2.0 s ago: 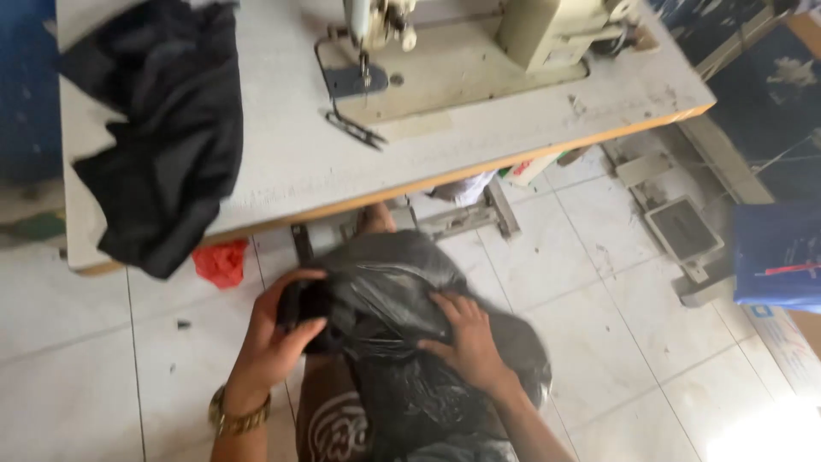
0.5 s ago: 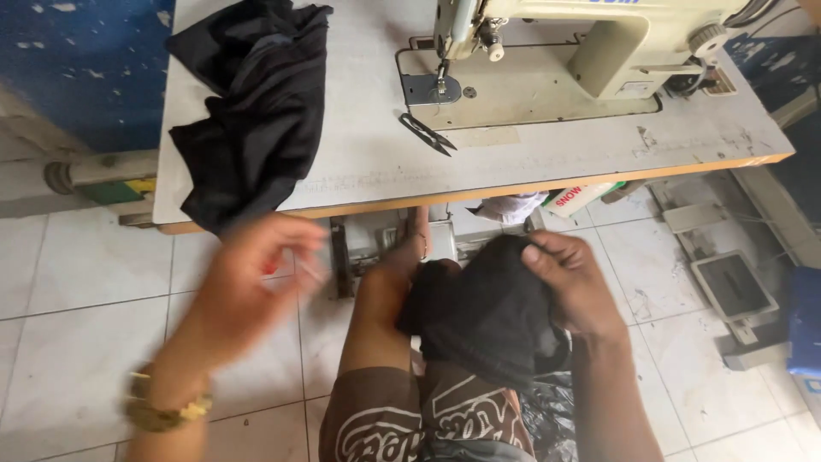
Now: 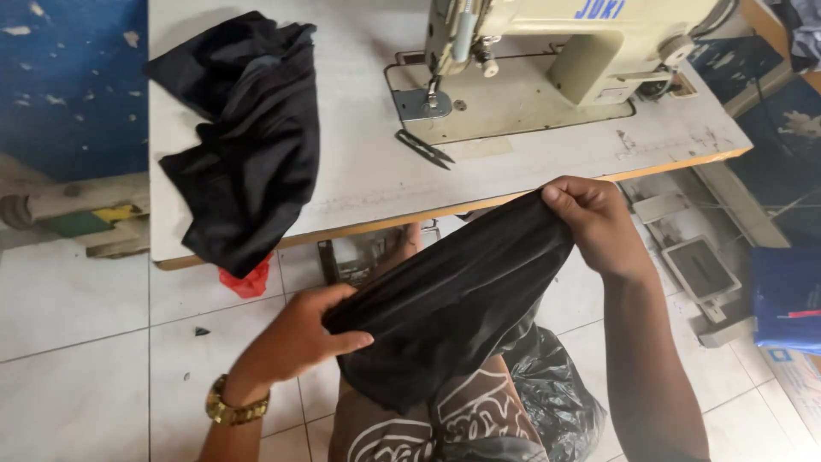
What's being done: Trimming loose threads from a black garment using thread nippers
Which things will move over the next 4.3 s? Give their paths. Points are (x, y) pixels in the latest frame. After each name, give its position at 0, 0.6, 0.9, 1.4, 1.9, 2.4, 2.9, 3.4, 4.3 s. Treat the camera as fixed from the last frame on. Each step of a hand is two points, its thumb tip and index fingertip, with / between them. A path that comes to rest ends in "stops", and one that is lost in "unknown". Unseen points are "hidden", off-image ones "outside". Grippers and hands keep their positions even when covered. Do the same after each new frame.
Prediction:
black garment with waistband: (443, 308) (403, 321) (416, 304) (444, 308) (421, 337) (406, 336) (407, 330) (410, 332) (423, 328)
black thread nippers: (423, 149) (426, 141) (501, 260) (542, 291) (523, 277) (525, 277) (478, 330) (470, 337) (535, 363)
left hand: (373, 336)/(372, 318) (356, 285)/(355, 283) (345, 270)/(363, 244) (404, 263)/(395, 265) (385, 328)/(376, 282) (409, 340)/(404, 303) (414, 324)/(390, 319) (388, 314)/(399, 285) (421, 323)/(386, 317)
right hand: (540, 196)/(539, 216) (431, 150)/(440, 146) (504, 273)/(509, 267) (534, 296)/(556, 296) (484, 304)/(482, 277) (531, 299)/(532, 303) (480, 335)/(487, 332) (466, 336)/(459, 341) (508, 339)/(489, 325)

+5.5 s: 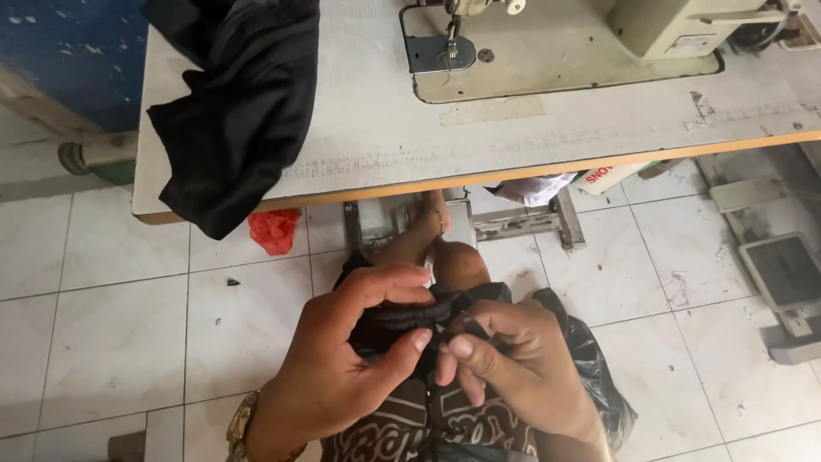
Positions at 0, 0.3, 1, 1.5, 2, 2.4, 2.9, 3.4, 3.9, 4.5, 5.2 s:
black garment with waistband: (400, 323) (400, 326) (395, 308) (400, 319) (408, 315) (410, 322) (398, 324) (406, 336) (404, 339) (358, 322) (386, 317)
black thread nippers: (468, 331) (469, 328) (449, 301) (465, 309) (480, 316) (462, 304) (488, 301) (497, 278) (473, 312) (639, 278) hidden
left hand: (424, 338)/(423, 279) (430, 335)/(419, 282) (417, 315)/(402, 270) (429, 329)/(417, 289) (415, 325)/(406, 278) (408, 311)/(405, 274) (368, 303)/(371, 272) (402, 318)/(405, 265) (401, 308)/(405, 255) (245, 245)/(267, 218) (310, 290)/(302, 295)
right hand: (453, 343)/(450, 362) (448, 342)/(447, 373) (432, 311)/(432, 345) (498, 269)/(482, 293) (432, 326)/(435, 300) (435, 314)/(440, 323) (441, 306)/(443, 294) (474, 280)/(459, 294) (432, 322)/(433, 317) (612, 275)/(619, 293) unknown

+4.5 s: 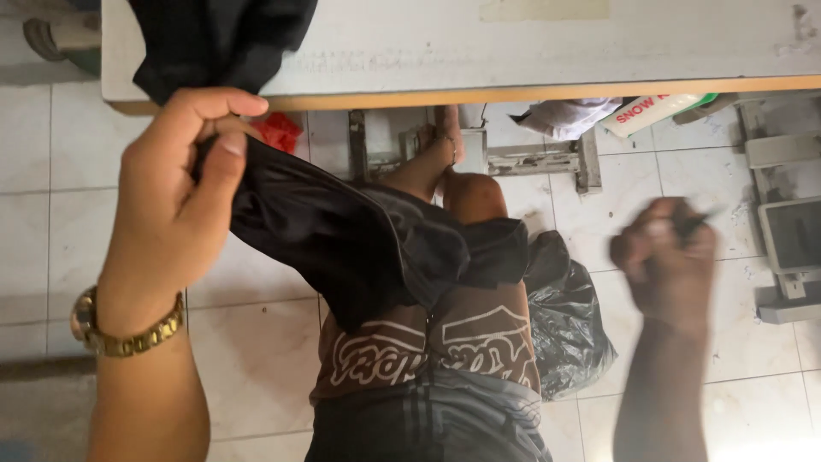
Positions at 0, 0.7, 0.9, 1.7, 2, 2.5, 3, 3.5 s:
black garment with waistband: (366, 244) (393, 242) (408, 241) (430, 237) (440, 247) (417, 228) (470, 257) (444, 241)
black thread nippers: (686, 223) hidden hidden (515, 307) (551, 271) (501, 275) (626, 201) (581, 264)
left hand: (232, 138)/(259, 107) (310, 205)/(302, 210) (349, 263)/(342, 257) (430, 251)/(431, 259) (425, 232)/(425, 253) (384, 160)/(366, 188) (338, 269)/(346, 275) (421, 273)/(413, 241)

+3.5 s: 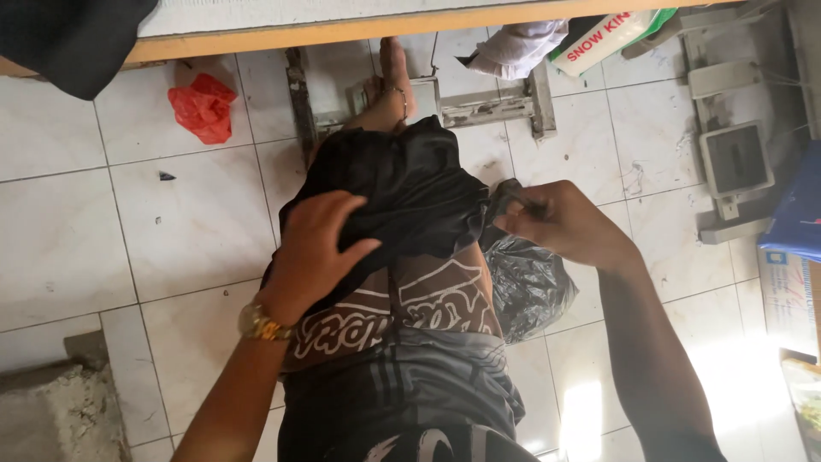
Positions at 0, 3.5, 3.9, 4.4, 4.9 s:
black garment with waistband: (391, 199) (219, 191) (367, 207) (364, 199) (357, 208)
black thread nippers: (532, 208) (431, 173) (541, 156) (418, 250) (451, 244)
left hand: (371, 236)/(360, 203) outside (264, 231)/(269, 207) (349, 252)/(340, 239) (359, 270)/(365, 251)
right hand: (501, 222)/(512, 233) (392, 197)/(400, 205) (510, 162)/(512, 174) (386, 258)/(391, 262) (394, 249)/(397, 245)

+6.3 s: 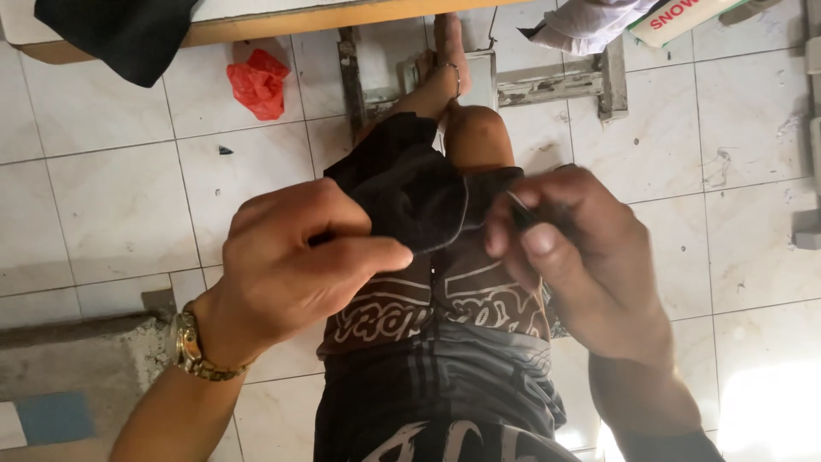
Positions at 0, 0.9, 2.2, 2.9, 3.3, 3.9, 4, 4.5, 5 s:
black garment with waistband: (410, 199) (423, 203) (423, 199) (414, 191) (391, 209) (416, 194) (411, 192) (397, 199) (403, 196)
black thread nippers: (529, 218) (479, 266) (492, 217) (563, 315) (604, 285) (547, 222) (540, 219) (466, 229) (440, 236)
left hand: (380, 220)/(399, 250) (397, 269)/(395, 291) (428, 282)/(417, 299) (390, 237)/(391, 223) (366, 184)/(371, 190) (380, 239)/(405, 170) (386, 234)/(404, 159) (383, 237)/(401, 162) (389, 251)/(407, 172)
right hand: (538, 232)/(516, 223) (464, 274)/(459, 299) (473, 247)/(474, 266) (537, 308)/(529, 319) (557, 277)/(573, 298) (571, 201)/(525, 255) (565, 196)/(508, 231) (472, 221)/(472, 246) (433, 245)/(426, 266)

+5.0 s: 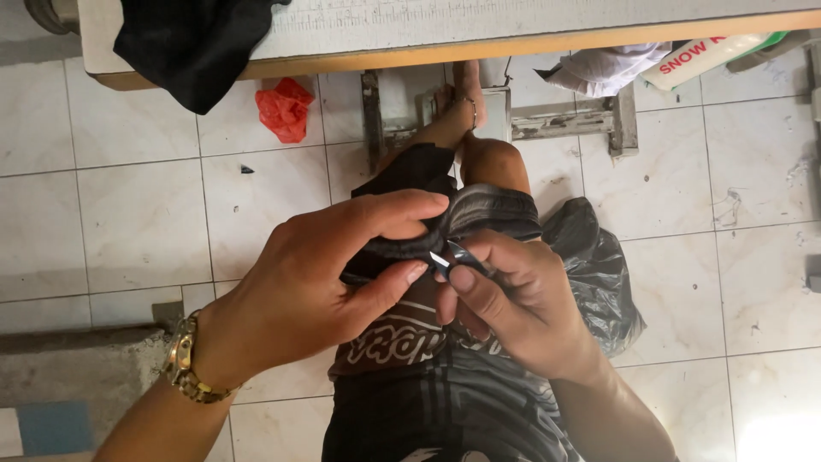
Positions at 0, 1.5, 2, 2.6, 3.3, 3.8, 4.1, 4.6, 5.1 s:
black garment with waistband: (430, 225) (436, 230) (440, 240) (443, 242) (438, 242) (438, 243) (438, 242) (453, 247) (454, 242)
black thread nippers: (462, 263) hidden (519, 267) (491, 280) (481, 281) (479, 278) (484, 288) (496, 276) (500, 283)
left hand: (413, 275)/(435, 203) (424, 294)/(404, 230) (427, 283)/(420, 224) (417, 266)/(426, 221) (413, 292)/(410, 226) (419, 295)/(418, 229) (420, 292)/(415, 223) (440, 302)/(425, 240) (438, 275)/(423, 232)
right hand: (455, 272)/(448, 291) (607, 251)/(620, 249) (469, 270)/(476, 270) (451, 274)/(458, 277) (460, 293)/(464, 293) (459, 289)/(466, 286) (453, 294)/(472, 292) (478, 293)/(487, 299) (467, 290)/(478, 283)

